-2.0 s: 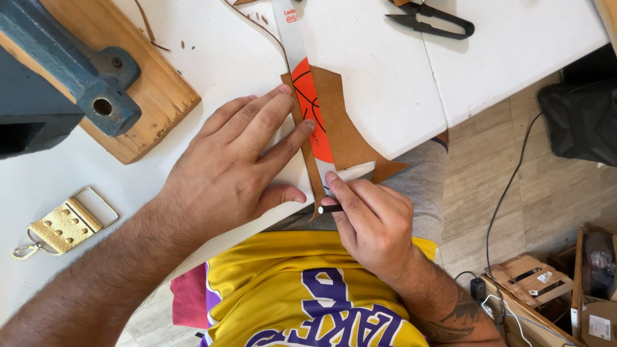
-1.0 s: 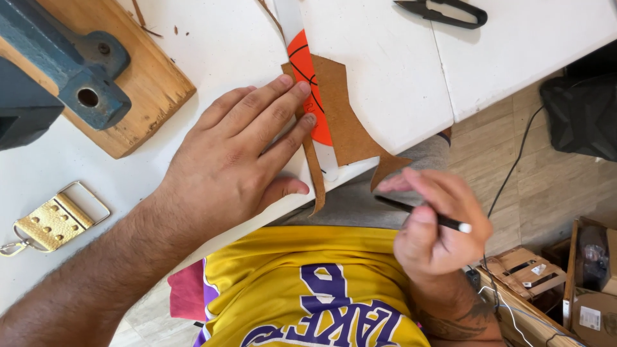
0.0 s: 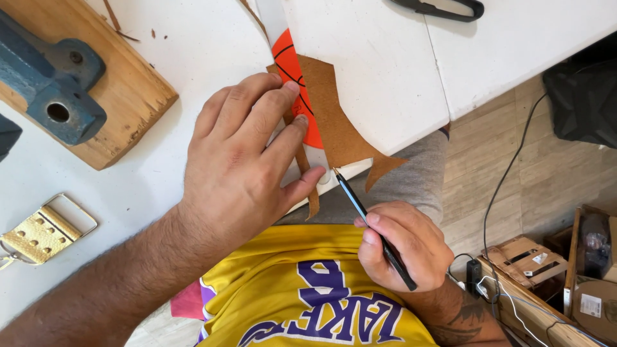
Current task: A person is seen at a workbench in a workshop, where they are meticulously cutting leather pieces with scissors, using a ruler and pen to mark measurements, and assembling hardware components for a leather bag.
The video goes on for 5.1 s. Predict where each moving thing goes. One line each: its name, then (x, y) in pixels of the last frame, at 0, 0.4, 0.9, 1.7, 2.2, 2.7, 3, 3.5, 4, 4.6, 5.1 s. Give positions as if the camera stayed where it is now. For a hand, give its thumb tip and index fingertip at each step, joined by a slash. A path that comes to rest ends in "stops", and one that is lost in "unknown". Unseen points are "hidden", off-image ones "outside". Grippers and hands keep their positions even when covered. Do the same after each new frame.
black pen: (375, 229) (371, 230) (368, 221) (346, 149) (345, 154) (344, 151) (354, 182) (333, 124) (360, 179) (370, 230) (371, 234)
left hand: (322, 165)/(296, 131) (322, 166)/(296, 131) (322, 167)/(296, 131) (315, 169)/(295, 127) (315, 168)/(295, 128) (313, 169)/(294, 129) (313, 169)/(297, 126) (307, 159)/(295, 129) (312, 169)/(293, 125) stops
right hand: (369, 232)/(370, 216) (365, 227)/(365, 215) (362, 219)/(363, 207) (341, 140)/(337, 134) (340, 140)/(336, 137) (336, 133)/(331, 134) (346, 168)/(343, 166) (327, 111)/(321, 108) (349, 161)/(347, 160) (365, 217)/(361, 213) (364, 223)/(362, 217)

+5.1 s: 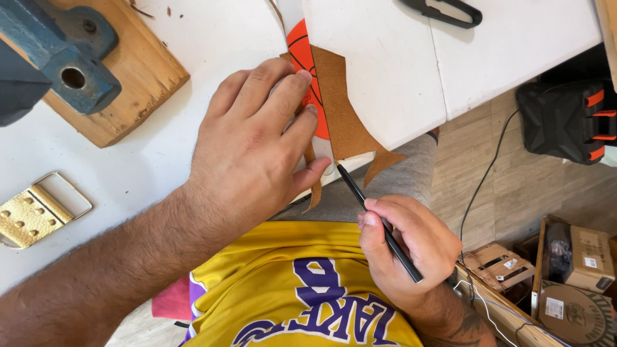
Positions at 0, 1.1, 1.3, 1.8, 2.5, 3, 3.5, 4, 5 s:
black pen: (378, 221) (378, 168) (427, 172) (593, 252) (401, 228) (379, 213) (365, 208) (342, 198) (359, 197)
orange and white ruler strip: (301, 53) (303, 67) (320, 67) (363, 193) (324, 136) (327, 134) (322, 127) (323, 132) (326, 127)
left hand: (318, 160)/(307, 112) (307, 136)/(292, 114) (309, 131)/(290, 107) (374, 194)/(364, 175) (324, 146)/(322, 159) (291, 114)/(289, 108) (305, 103)/(302, 106) (306, 105)/(305, 104) (294, 99)/(311, 95)
right hand: (372, 210)/(368, 205) (336, 171)/(350, 164) (375, 166)/(391, 166) (507, 223)/(508, 244) (341, 217)/(367, 236) (338, 202)/(349, 218) (325, 202)/(342, 213) (327, 198)/(324, 204) (328, 204)/(336, 204)

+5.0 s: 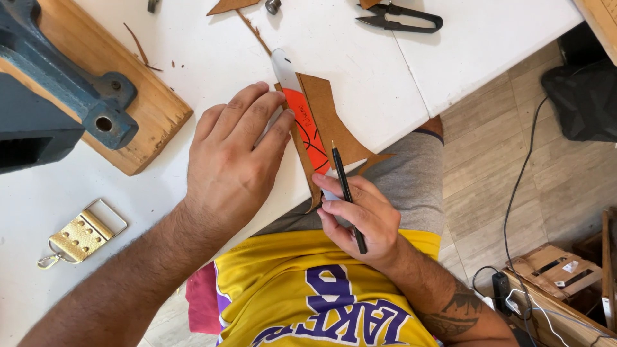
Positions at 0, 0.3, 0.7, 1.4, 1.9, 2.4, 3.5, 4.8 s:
black pen: (348, 198) (349, 195) (351, 192) (348, 197) (349, 195) (348, 195) (353, 210) (367, 213)
left hand: (272, 117)/(288, 112) (274, 119)/(292, 110) (274, 118)/(293, 112) (277, 118)/(294, 112) (279, 115)/(294, 113) (279, 116)/(294, 113) (281, 116)/(294, 113) (323, 147)/(293, 116)
right hand: (321, 207)/(326, 205) (321, 205)/(328, 204) (321, 204)/(329, 202) (322, 206)/(328, 206) (324, 203)/(330, 205) (323, 204)/(328, 206) (325, 223)/(337, 224) (356, 236)/(347, 215)

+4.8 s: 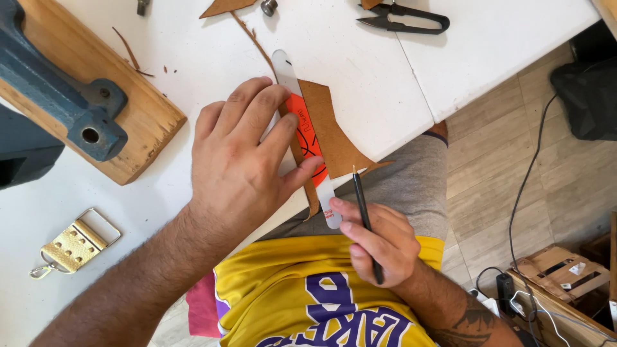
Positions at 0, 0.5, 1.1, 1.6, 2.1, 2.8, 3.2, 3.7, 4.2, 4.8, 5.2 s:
black pen: (366, 225) (377, 241) (346, 246) (333, 246) (326, 226) (429, 208) (355, 203) (334, 207) (317, 185) (301, 164) (295, 160)
orange and white ruler strip: (308, 139) (313, 135) (321, 134) (319, 133) (319, 133) (318, 132) (317, 134) (319, 133) (317, 134) (306, 113) (304, 106)
left hand: (320, 155)/(289, 124) (319, 160)/(289, 125) (317, 166)/(288, 122) (316, 165)/(289, 126) (305, 141)/(280, 145) (301, 161)/(278, 139) (311, 174)/(282, 118) (308, 177)/(282, 111) (302, 161)/(283, 101) (296, 152)/(269, 59) (286, 136)/(266, 54)
right hand: (354, 249)/(345, 226) (353, 234)/(351, 222) (318, 233)/(317, 222) (308, 231)/(311, 222) (300, 215)/(300, 203) (399, 213)/(387, 187) (322, 200)/(319, 181) (304, 204)/(302, 187) (290, 182)/(288, 164) (274, 151)/(268, 133) (267, 143)/(264, 128)

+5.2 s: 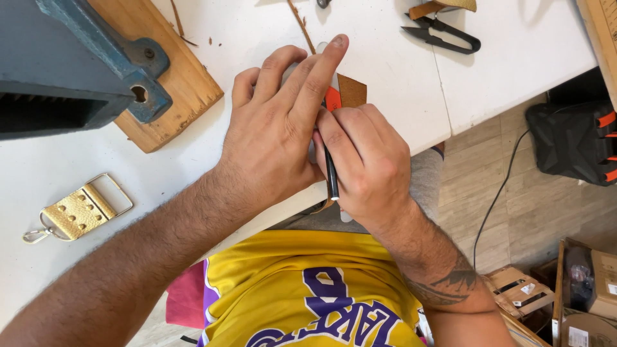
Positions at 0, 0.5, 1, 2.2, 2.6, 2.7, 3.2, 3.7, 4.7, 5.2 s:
black pen: (328, 149) (399, 186) (407, 30) (421, 49) stops
orange and white ruler strip: (334, 100) (336, 131) (324, 105) outside outside stops
brown leather piece with thin tails: (353, 93) (353, 93) (353, 93) (353, 93) (336, 101) (346, 102) (333, 89) (331, 86) (325, 78) (331, 80)
red-handled scissors: hidden hidden hidden outside outside outside outside outside outside (400, 251)
left hand: (326, 124)/(336, 41) (348, 166)/(330, 39) (337, 136)/(317, 36) (342, 147)/(292, 18) (341, 143)/(295, 24) (342, 136)/(299, 22) (307, 105)/(281, 10) (310, 105)/(310, 55) (307, 97)/(327, 54) (328, 119)/(317, 39)
right hand: (321, 127)/(317, 112) (374, 170)/(378, 147) (395, 76)/(415, 52) outside (343, 71)/(344, 27) (352, 65)/(347, 47) outside outside outside (379, 275)/(373, 234)

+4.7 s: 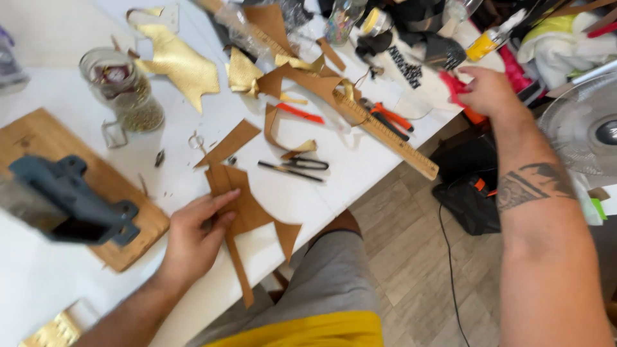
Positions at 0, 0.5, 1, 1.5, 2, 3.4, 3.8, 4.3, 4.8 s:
brown leather piece with thin tails: (236, 200) (230, 191) (248, 205) (257, 212) (256, 212) (257, 215) (256, 215) (253, 215) (251, 214)
red-handled scissors: (448, 81) (320, 304) (281, 296) (274, 279) (273, 273) (275, 272) (274, 271) (273, 272) (271, 277)
left hand: (232, 214)/(237, 189) (237, 220)/(221, 183) (261, 245)/(241, 199) (263, 242)/(241, 202) (261, 237)/(240, 200) (260, 237)/(242, 205) (260, 237)/(245, 204) (262, 238)/(243, 203) (251, 229)/(233, 198)
right hand: (453, 101)/(457, 71) (315, 336)/(303, 301) (274, 326)/(274, 308) (266, 308)/(266, 284) (266, 303)/(263, 279) (271, 299)/(269, 282) (271, 298)/(268, 283) (271, 297)/(269, 285) (265, 303)/(264, 288)

